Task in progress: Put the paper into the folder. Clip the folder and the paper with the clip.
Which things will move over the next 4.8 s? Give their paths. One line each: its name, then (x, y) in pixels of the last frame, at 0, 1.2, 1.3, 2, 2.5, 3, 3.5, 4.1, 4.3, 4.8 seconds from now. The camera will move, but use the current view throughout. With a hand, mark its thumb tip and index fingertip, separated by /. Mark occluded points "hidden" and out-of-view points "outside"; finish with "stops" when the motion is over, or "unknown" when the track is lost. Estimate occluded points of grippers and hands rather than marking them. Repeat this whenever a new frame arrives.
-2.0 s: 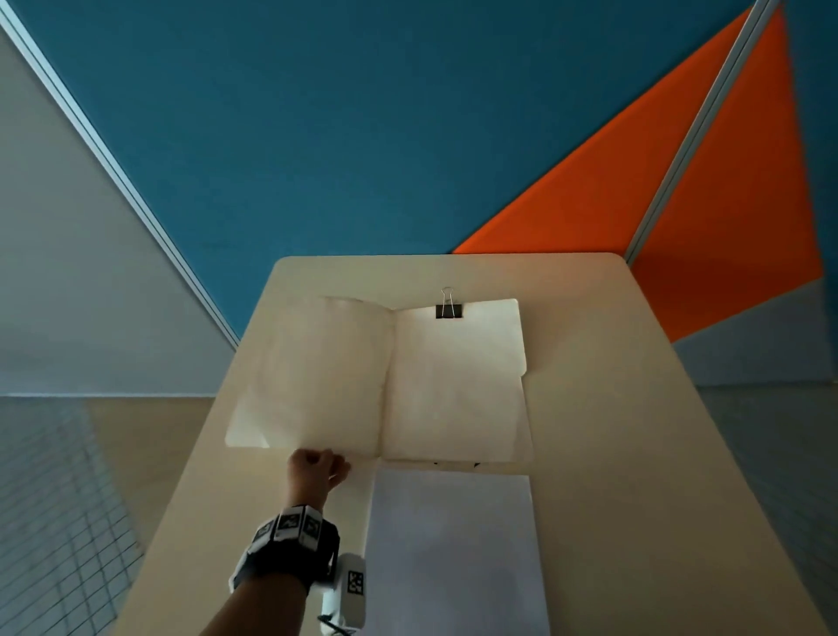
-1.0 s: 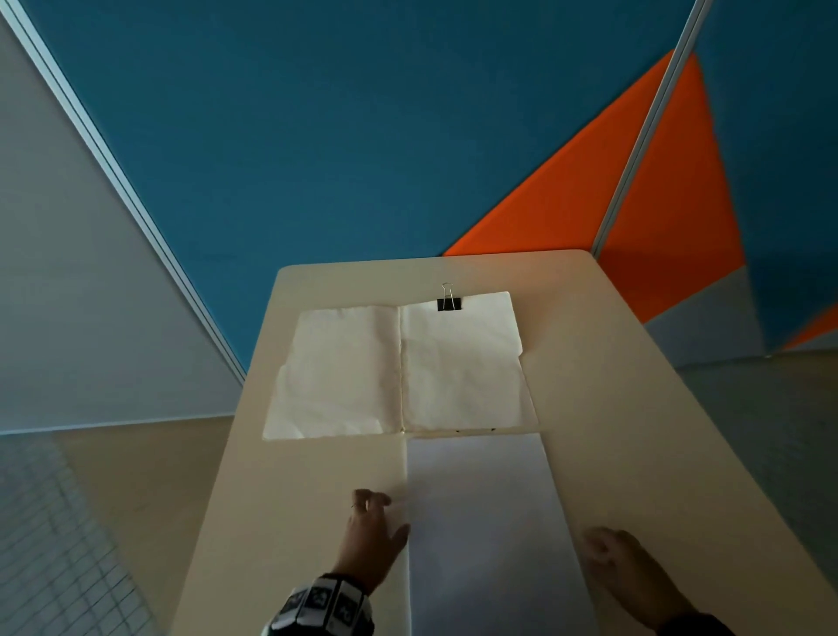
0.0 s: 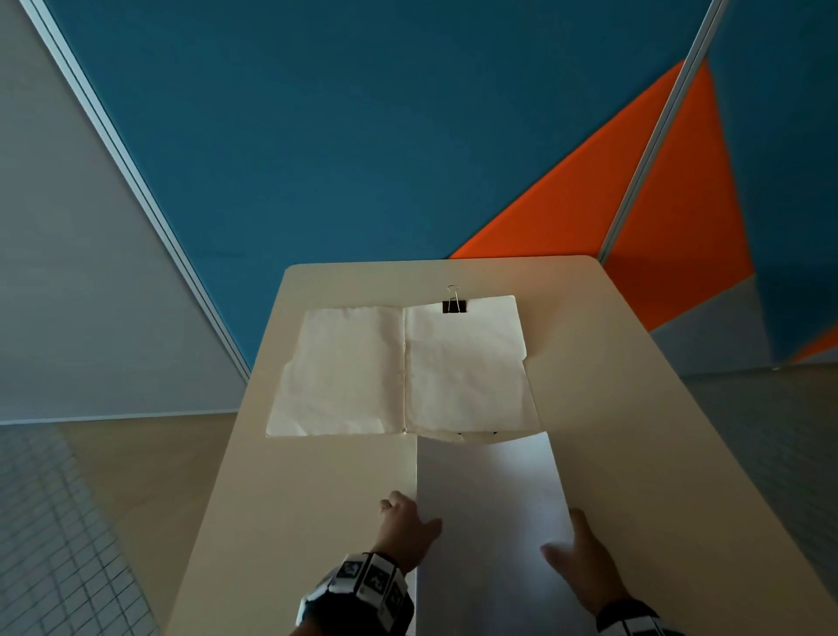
stack of white paper: (492, 535) (470, 322) (471, 324) (463, 377) (463, 381) (457, 383) (456, 379) (460, 381) stops
left hand: (439, 520)/(413, 509) (442, 300)/(446, 298) (448, 312)/(447, 308) (418, 345)/(418, 339) (417, 350)/(412, 341) (431, 284)/(421, 275) (461, 282)/(451, 297) (466, 287)/(456, 299) (464, 286)/(454, 299) (459, 285)/(455, 296)
right hand: (550, 559)/(565, 521) (505, 331)/(511, 317) (502, 339)/(514, 321) (500, 344)/(511, 332) (501, 352)/(511, 345) (500, 352)/(506, 344) (499, 353)/(505, 344) (499, 356)/(507, 341) (500, 357)/(505, 344) (502, 360)/(505, 348)

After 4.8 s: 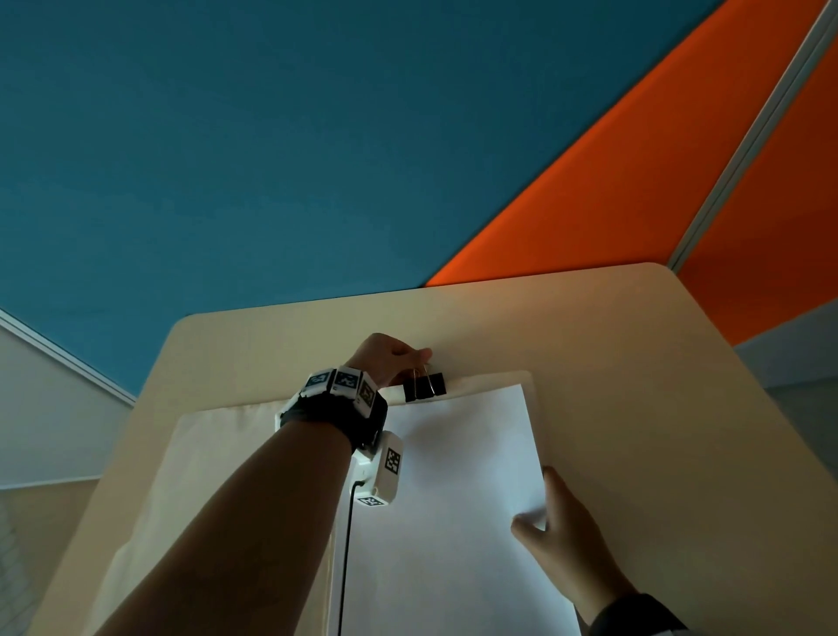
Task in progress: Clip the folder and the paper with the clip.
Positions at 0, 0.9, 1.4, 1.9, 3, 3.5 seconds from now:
manila folder: (327, 557) (327, 557) (327, 557) (327, 557) (314, 527) (309, 538)
stack of white paper: (450, 518) (446, 506) stops
left hand: (435, 352)/(430, 368) (436, 352)/(426, 369) (437, 353)/(425, 370) (438, 354)/(426, 372) (405, 316)/(428, 355) (429, 385)/(435, 360)
right hand: (516, 514)/(520, 497) (514, 487)/(515, 464) (512, 484)/(511, 464) (513, 487)/(510, 464) (513, 471)/(519, 467) (523, 474)/(529, 466)

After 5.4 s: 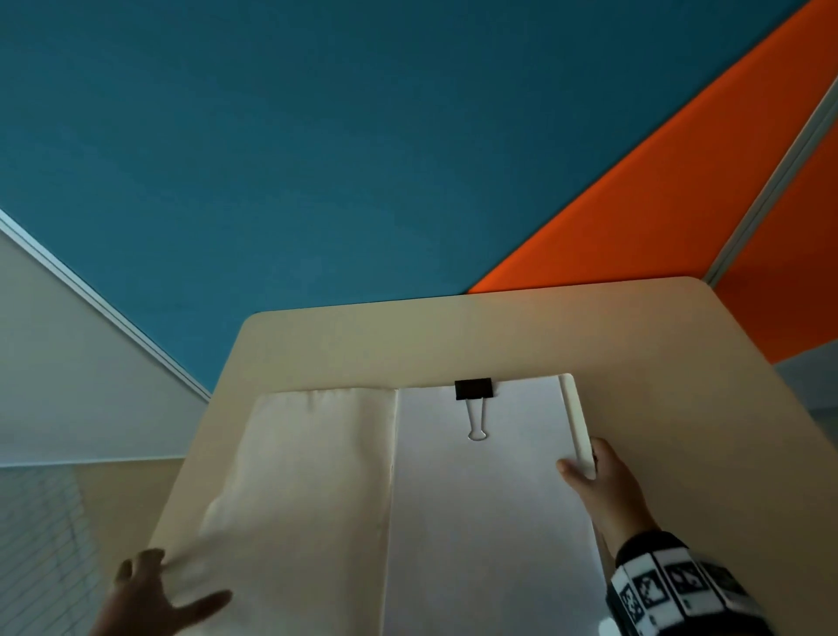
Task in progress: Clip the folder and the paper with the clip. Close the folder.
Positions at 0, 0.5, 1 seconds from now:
manila folder: (389, 505) (389, 523) (486, 520)
right hand: (555, 462)/(570, 452) (558, 509)/(589, 458) (571, 476)/(584, 451)

